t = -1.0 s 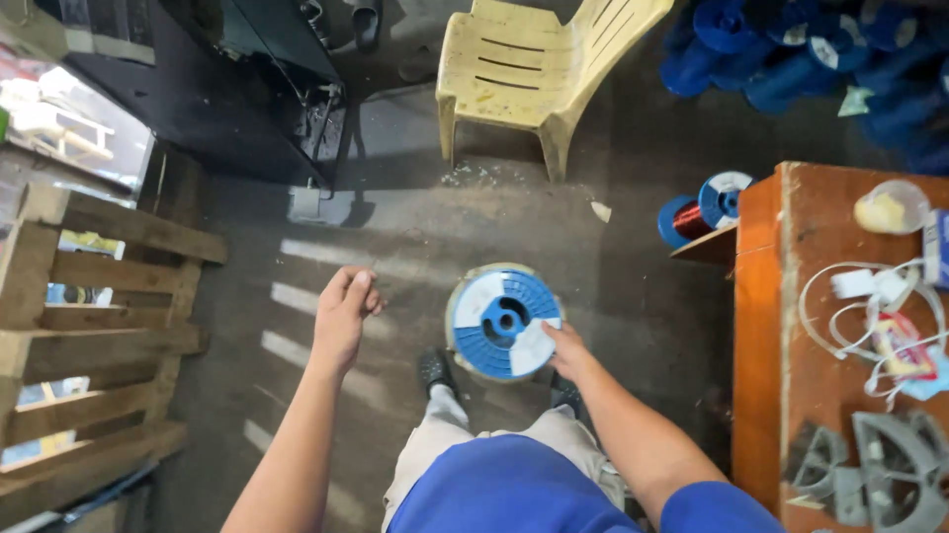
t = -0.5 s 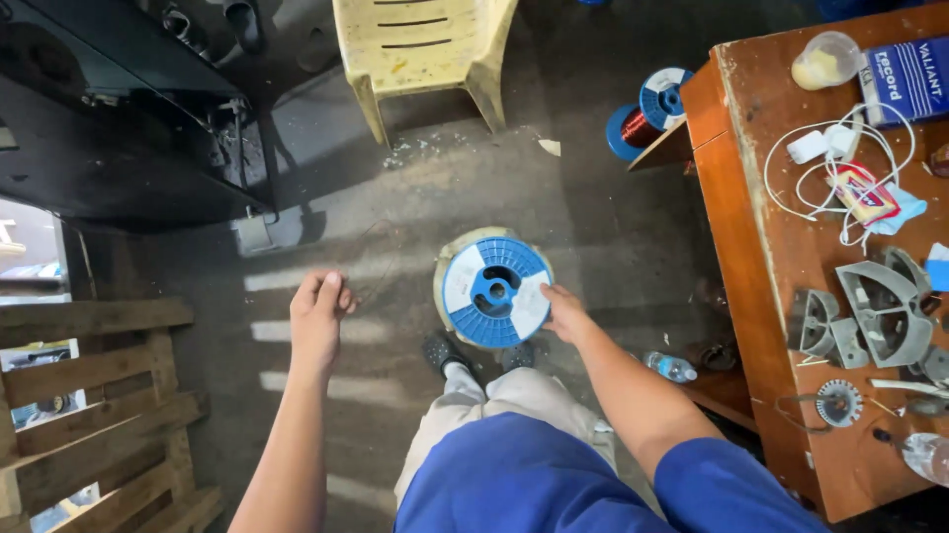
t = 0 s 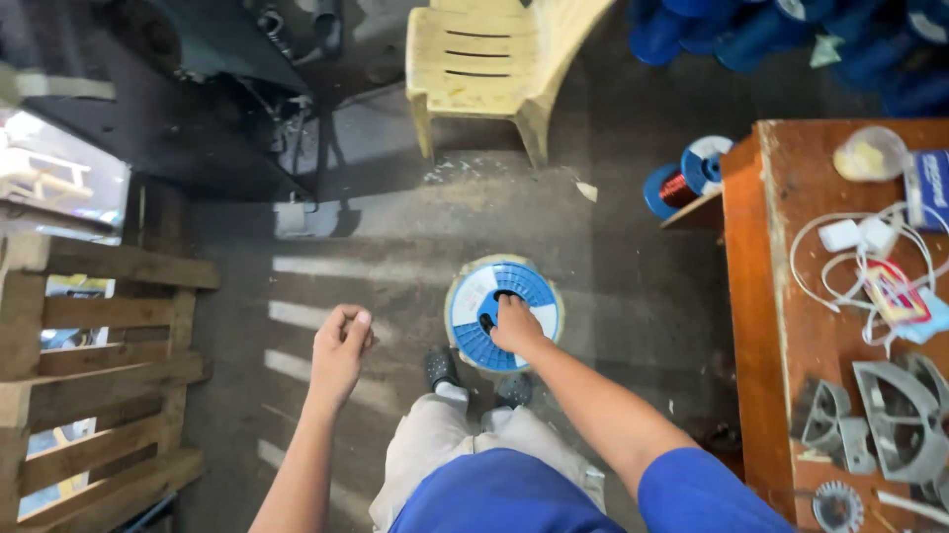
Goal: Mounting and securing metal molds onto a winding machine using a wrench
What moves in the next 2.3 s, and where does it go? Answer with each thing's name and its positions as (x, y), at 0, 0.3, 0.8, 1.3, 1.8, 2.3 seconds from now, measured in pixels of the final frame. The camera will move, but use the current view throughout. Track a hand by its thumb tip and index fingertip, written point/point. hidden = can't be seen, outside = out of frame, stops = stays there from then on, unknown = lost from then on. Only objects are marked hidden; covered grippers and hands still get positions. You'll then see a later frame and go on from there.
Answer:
blue spool of copper wire: (503, 317) (500, 323) (475, 357) outside outside outside
left hand: (365, 315)/(373, 322) (346, 336)/(345, 357) (385, 299)/(376, 314) (543, 495)/(525, 509) outside outside
right hand: (493, 329)/(503, 299) (485, 321)/(495, 313) (519, 394)/(530, 391) outside outside outside

